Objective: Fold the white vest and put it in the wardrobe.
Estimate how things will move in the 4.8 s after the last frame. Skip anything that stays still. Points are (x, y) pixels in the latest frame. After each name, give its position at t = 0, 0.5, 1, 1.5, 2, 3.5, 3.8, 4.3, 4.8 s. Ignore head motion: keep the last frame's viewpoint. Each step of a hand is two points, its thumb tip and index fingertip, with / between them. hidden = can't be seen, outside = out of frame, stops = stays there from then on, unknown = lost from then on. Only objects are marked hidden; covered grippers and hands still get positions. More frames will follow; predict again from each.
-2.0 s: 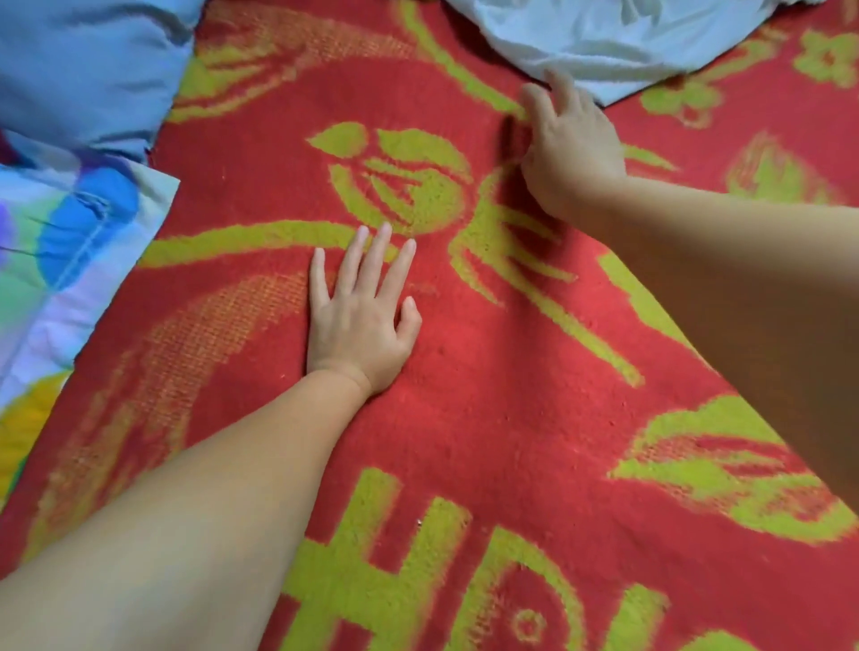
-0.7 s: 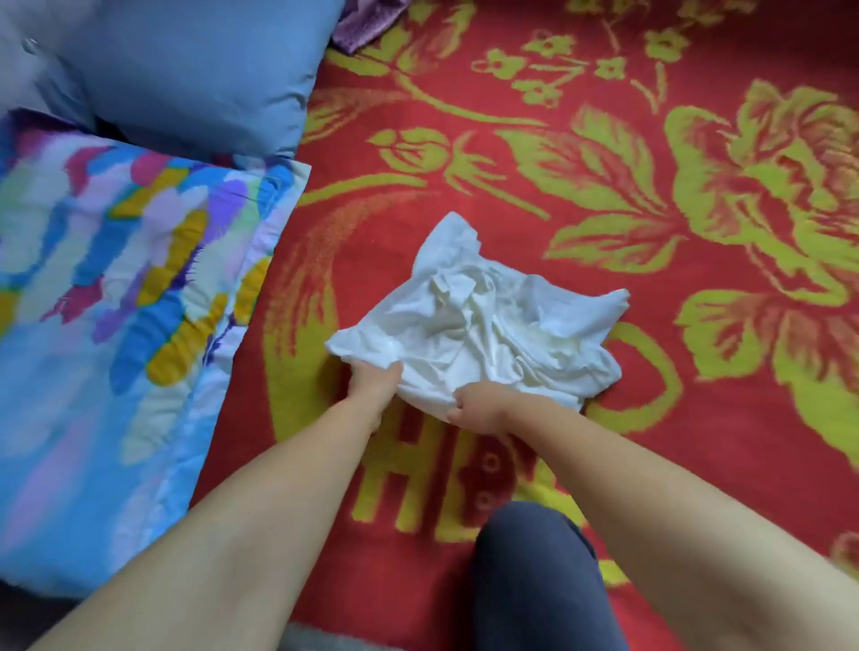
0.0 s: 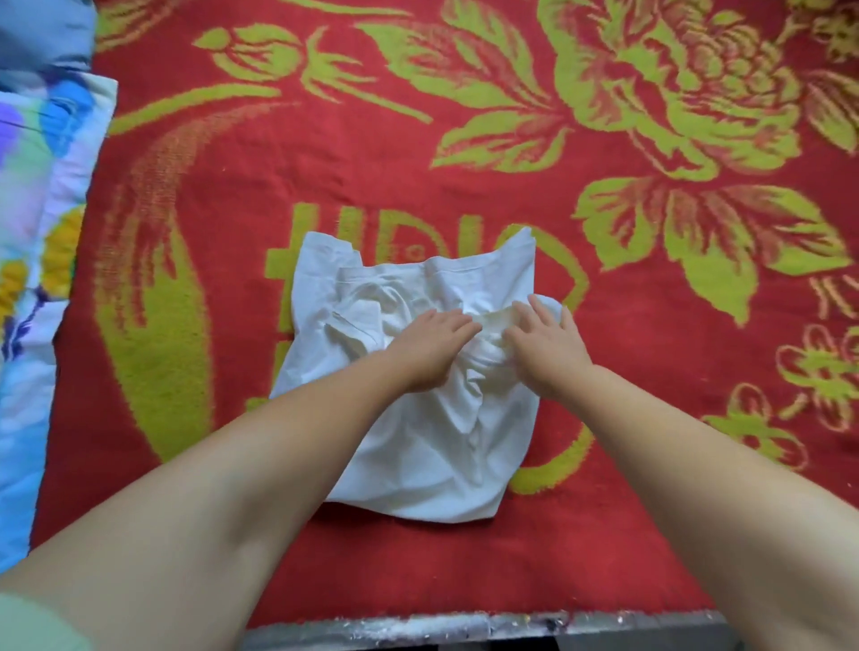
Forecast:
white vest: (423, 383) (442, 406) hidden hidden hidden (590, 386) (527, 313) (506, 308) (522, 286)
left hand: (441, 348)/(474, 320) (377, 313)/(357, 282) unknown
right hand: (520, 351)/(508, 332) (602, 288)/(617, 291) unknown

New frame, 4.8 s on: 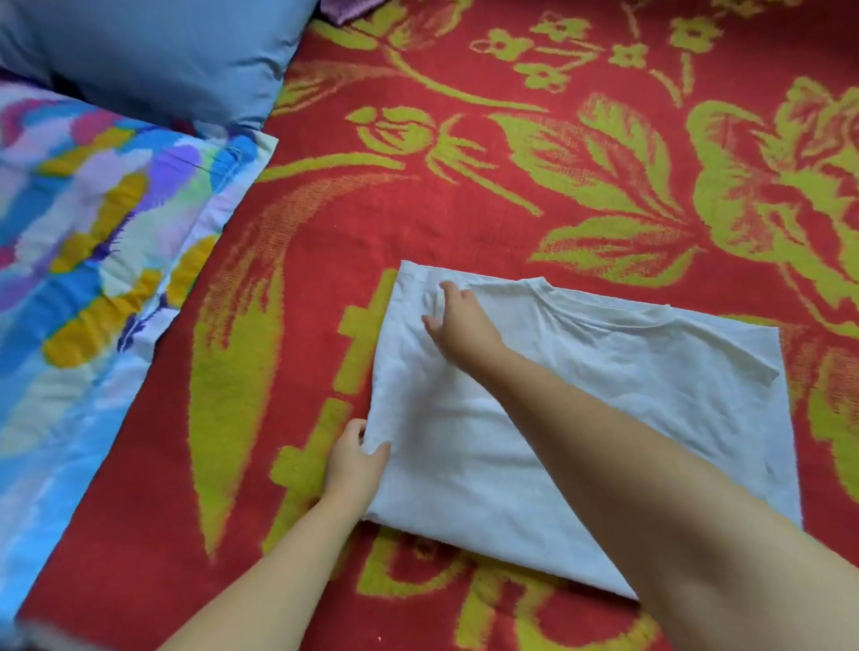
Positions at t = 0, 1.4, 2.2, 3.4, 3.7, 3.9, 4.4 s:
white vest: (591, 423) (720, 459) (784, 527) (692, 453) (693, 456) (715, 451) (695, 440)
left hand: (387, 442)/(378, 440) (628, 601)/(637, 514) (578, 506)/(585, 507) (651, 437)/(661, 391) (608, 410)/(591, 357) (626, 521)/(616, 447) (586, 450)/(629, 421)
right hand: (424, 316)/(442, 287) (694, 548)/(677, 473) (814, 578)/(834, 592) (670, 412)/(669, 372) (757, 437)/(787, 407) (687, 546)/(683, 456) (701, 486)/(680, 428)

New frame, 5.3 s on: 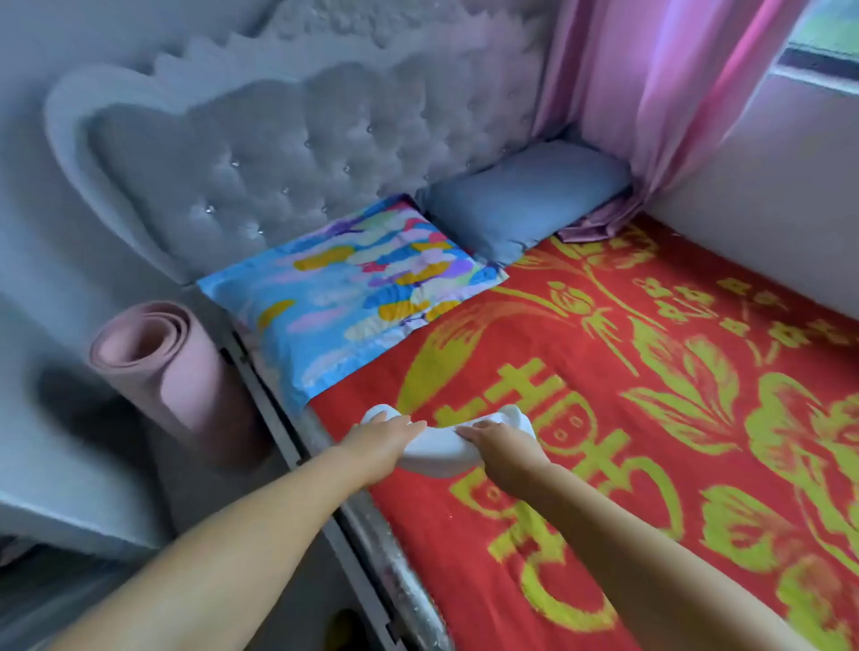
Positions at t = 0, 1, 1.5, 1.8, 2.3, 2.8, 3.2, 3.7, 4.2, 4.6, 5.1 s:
white vest: (443, 446) outside outside outside outside outside stops
left hand: (384, 444)/(423, 417) outside outside unknown
right hand: (485, 454)/(458, 433) outside outside unknown

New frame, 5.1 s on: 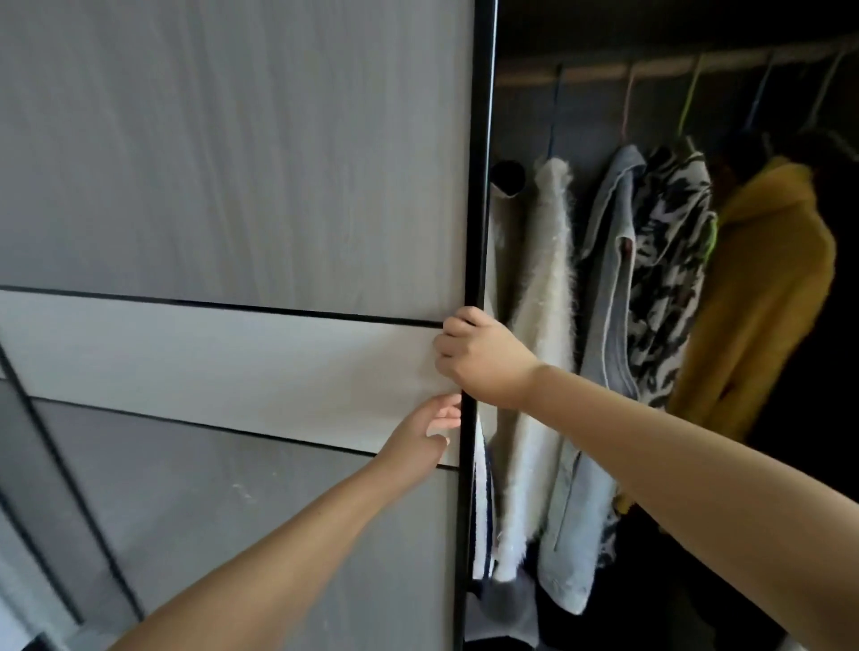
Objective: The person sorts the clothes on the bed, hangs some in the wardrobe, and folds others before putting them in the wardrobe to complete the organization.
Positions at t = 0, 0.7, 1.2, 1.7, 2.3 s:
grey sliding wardrobe door with white band: (235, 369) (458, 389) (543, 401) (522, 395) (529, 400)
left hand: (432, 439)/(461, 398) (690, 459)/(710, 437) (709, 493)/(740, 413) (661, 483)/(719, 383) (675, 466)/(738, 385)
right hand: (483, 369)/(477, 384) (717, 410)/(680, 380) (769, 398)/(775, 339) (767, 415)/(779, 353) (825, 419)/(820, 350)

